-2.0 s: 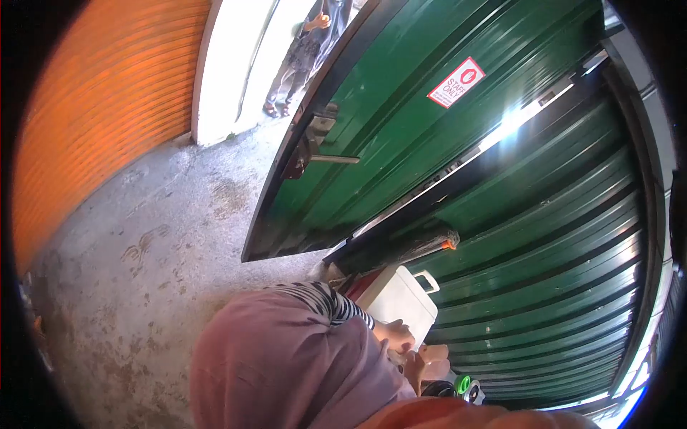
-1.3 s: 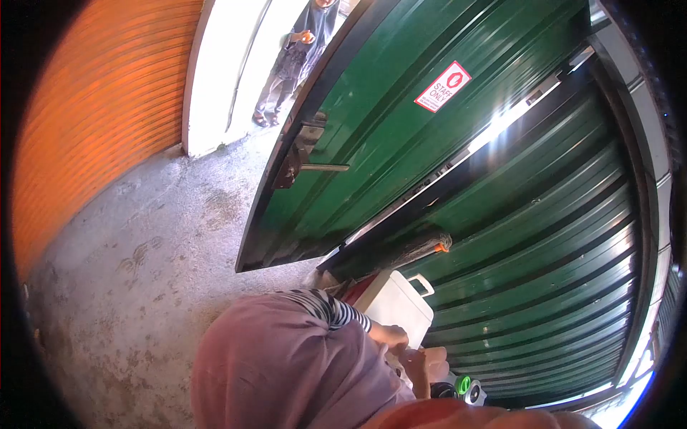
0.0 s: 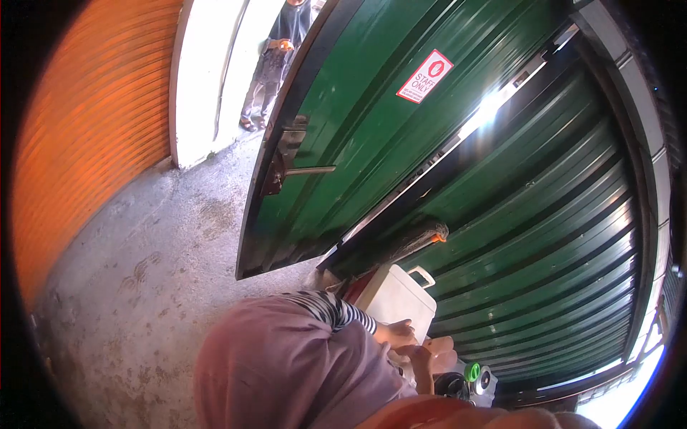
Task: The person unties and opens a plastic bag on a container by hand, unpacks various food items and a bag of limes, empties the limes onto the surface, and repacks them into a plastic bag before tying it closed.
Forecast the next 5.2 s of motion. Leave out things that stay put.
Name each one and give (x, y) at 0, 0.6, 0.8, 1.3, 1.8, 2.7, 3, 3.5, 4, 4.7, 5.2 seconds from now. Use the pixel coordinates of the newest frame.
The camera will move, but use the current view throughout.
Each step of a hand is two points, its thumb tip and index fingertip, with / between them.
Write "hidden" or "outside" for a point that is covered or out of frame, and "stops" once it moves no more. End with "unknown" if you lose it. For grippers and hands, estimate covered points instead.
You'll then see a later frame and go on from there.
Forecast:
large clear plastic bag of beige packets: (403, 366) (405, 369) (402, 370) (385, 370) (380, 368) (395, 369) (385, 366) (406, 363) (400, 366) stops
empty thin clear plastic bag: hidden hidden hidden hidden hidden hidden hidden (442, 384) (431, 389) stops
right hand: (406, 346)/(404, 349) (403, 344)/(403, 344) (406, 345)/(402, 347) (407, 350)/(408, 351) (405, 351)/(407, 357) (415, 347)/(413, 348) (410, 347)/(409, 348) (426, 356)/(427, 352) (415, 354)/(416, 354) stops

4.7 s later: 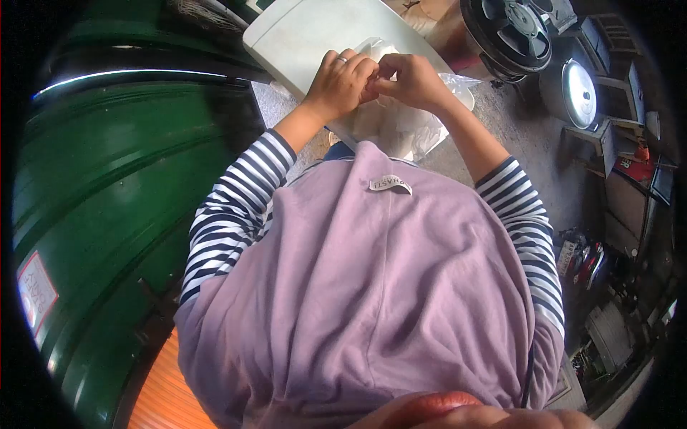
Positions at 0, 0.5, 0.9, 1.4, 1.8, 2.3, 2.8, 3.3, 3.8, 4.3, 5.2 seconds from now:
empty thin clear plastic bag: (459, 87) (465, 94) (465, 100) (464, 97) (460, 95) (468, 96) (465, 91) (464, 94) (464, 99) (467, 100) (469, 106)
right hand: (376, 84)/(380, 77) (382, 82)/(386, 80) (379, 88)/(387, 80) (371, 87)/(381, 79) (373, 85)/(380, 81) (390, 80)/(391, 72) (378, 85)/(382, 76) (380, 76)/(384, 73) stops

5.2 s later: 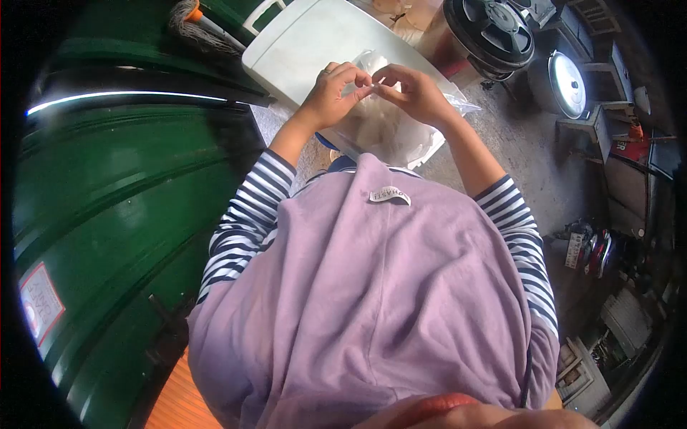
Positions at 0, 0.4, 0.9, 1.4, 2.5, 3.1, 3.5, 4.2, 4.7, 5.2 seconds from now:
large clear plastic bag of beige packets: (391, 125) (390, 125) (385, 113) (380, 121) (370, 109) (368, 93) (365, 92) (390, 108) (389, 112) (389, 116)
small packet of beige grains: hidden hidden (364, 87) (352, 102) (356, 90) (324, 22) (327, 51) (332, 54) stops
empty thin clear plastic bag: (460, 104) (462, 104) (443, 125) (439, 70) (412, 21) (394, 16) (387, 48) (437, 64) (439, 58) (444, 71)
left hand: (368, 92)/(366, 84) (367, 100)/(365, 92) (335, 95)/(327, 85) (311, 85)/(299, 75) (313, 87)/(307, 72) (309, 100)/(302, 84) (314, 97)/(305, 81) (335, 93)/(326, 72) (338, 96)/(330, 78) (341, 105)/(332, 87)
right hand: (379, 89)/(379, 86) (382, 88)/(381, 83) (433, 94)/(432, 75) (369, 92)/(347, 88) (389, 86)/(359, 69) (358, 16)/outside (349, 49)/(329, 33) (388, 73)/(388, 71) (377, 80)/(385, 70) (382, 75)/(384, 76)

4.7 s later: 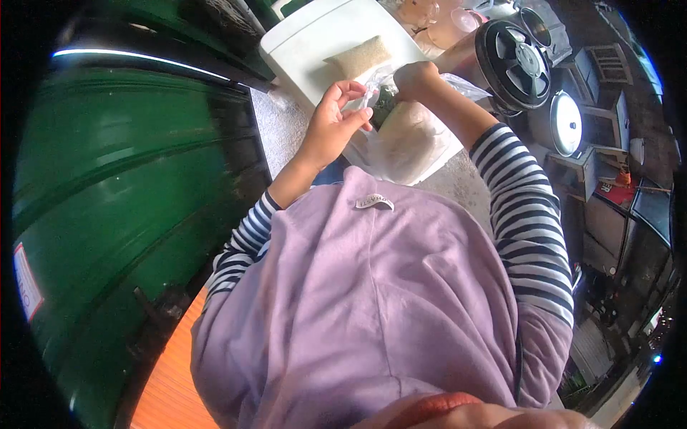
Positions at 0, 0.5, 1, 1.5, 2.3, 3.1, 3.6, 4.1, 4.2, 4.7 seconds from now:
large clear plastic bag of beige packets: (408, 133) (408, 137) (410, 149) (408, 146) (397, 154) (399, 148) (390, 147) (399, 146) (399, 145) (426, 167)
small packet of beige grains: (359, 59) (359, 59) (359, 59) (359, 59) (359, 59) (359, 59) (359, 59) (362, 66) (364, 66) (433, 74)
small clear bag of green limes: (384, 104) (384, 104) (384, 104) (386, 115) (393, 106) (356, 16) (334, 24) stops
empty thin clear plastic bag: (463, 88) (467, 103) (471, 122) (473, 123) (463, 160) (395, 44) (418, 47) (430, 52) (432, 55) (470, 123)
left hand: (369, 110)/(364, 90) (371, 121)/(365, 100) (363, 111)/(360, 95) (359, 101)/(369, 92) (359, 101)/(358, 99) (360, 139)/(359, 124) (352, 145)/(358, 134) (348, 159)/(346, 145) (344, 171)/(342, 159) (393, 153)/(403, 132)
right hand: (398, 96)/(407, 86) (406, 93)/(406, 93) (407, 110)/(411, 111) (411, 111)/(411, 106) (432, 117)/(429, 111) outside (376, 21)/(374, 18) (385, 77)/(363, 44) (386, 78)/(371, 49) (449, 93)/(445, 93)

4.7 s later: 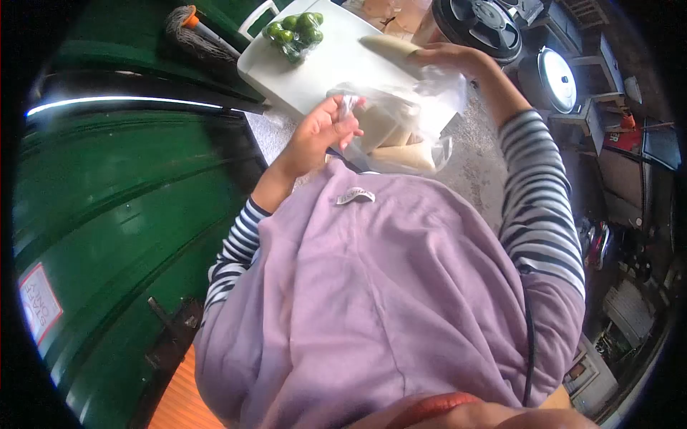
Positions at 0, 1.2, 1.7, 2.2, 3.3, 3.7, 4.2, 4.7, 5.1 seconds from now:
large clear plastic bag of beige packets: (395, 129) (376, 125) (386, 103) (327, 71) (329, 72) (311, 28) (307, 29) (308, 36) (299, 43)
small packet of beige grains: (391, 48) (412, 125) hidden hidden hidden hidden hidden hidden hidden
small clear bag of green limes: (293, 34) (293, 34) (293, 34) (293, 34) outside outside (413, 72) (402, 85) (397, 88)
empty thin clear plastic bag: (443, 86) (418, 178) (488, 125) (422, 94) (352, 5) (499, 53) (454, 137) (426, 139) (425, 143)
left hand: (356, 121)/(365, 102) (338, 77)/(357, 66) (302, 30)/(337, 43) (377, 80)/(357, 56) (349, 53)/(363, 52) outside outside (291, 21)/(275, 28) (284, 58)/(282, 65)
right hand: (411, 62)/(413, 65) (394, 153)/(419, 128) (475, 99)/(473, 90) (369, 52)/(369, 49) outside outside (441, 77)/(447, 70) (418, 88)/(424, 79) (417, 95)/(422, 85)

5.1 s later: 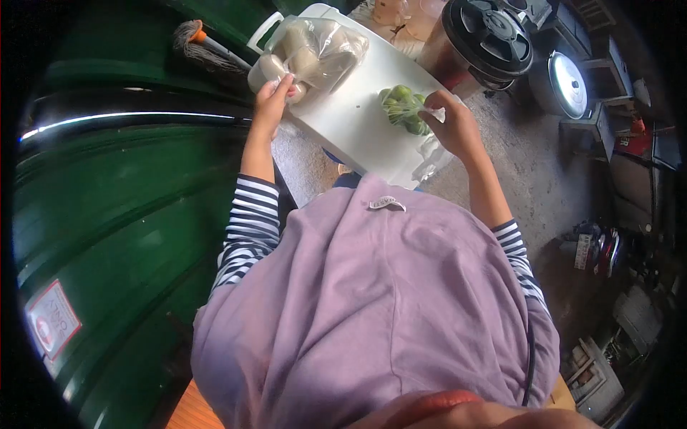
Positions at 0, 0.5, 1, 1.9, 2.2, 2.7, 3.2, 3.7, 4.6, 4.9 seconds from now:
small clear bag of green limes: (405, 108) (401, 114) (399, 119) (399, 142) (395, 172) (396, 162) (400, 163) (408, 167) (407, 155) (401, 138)
empty thin clear plastic bag: (433, 161) (430, 164) (432, 167) (446, 115) (407, 108) (421, 84) stops
left hand: (293, 77)/(291, 82) (303, 109)/(266, 107) (348, 143)/(330, 125) (386, 165)/(395, 153) (385, 166)/(391, 154) (388, 146)/(383, 135) (384, 142)/(378, 136) (384, 153)/(382, 155) (401, 135)/(398, 135) (420, 149)/(416, 144)
right hand: (424, 115)/(429, 105) (422, 124)/(427, 114) (421, 133)/(425, 121) (446, 75)/(448, 75) (422, 64)/(418, 64) (397, 150)/(398, 130) (404, 143)/(400, 136) (407, 145)/(405, 138) (431, 159)/(426, 150) (419, 158)/(420, 145)

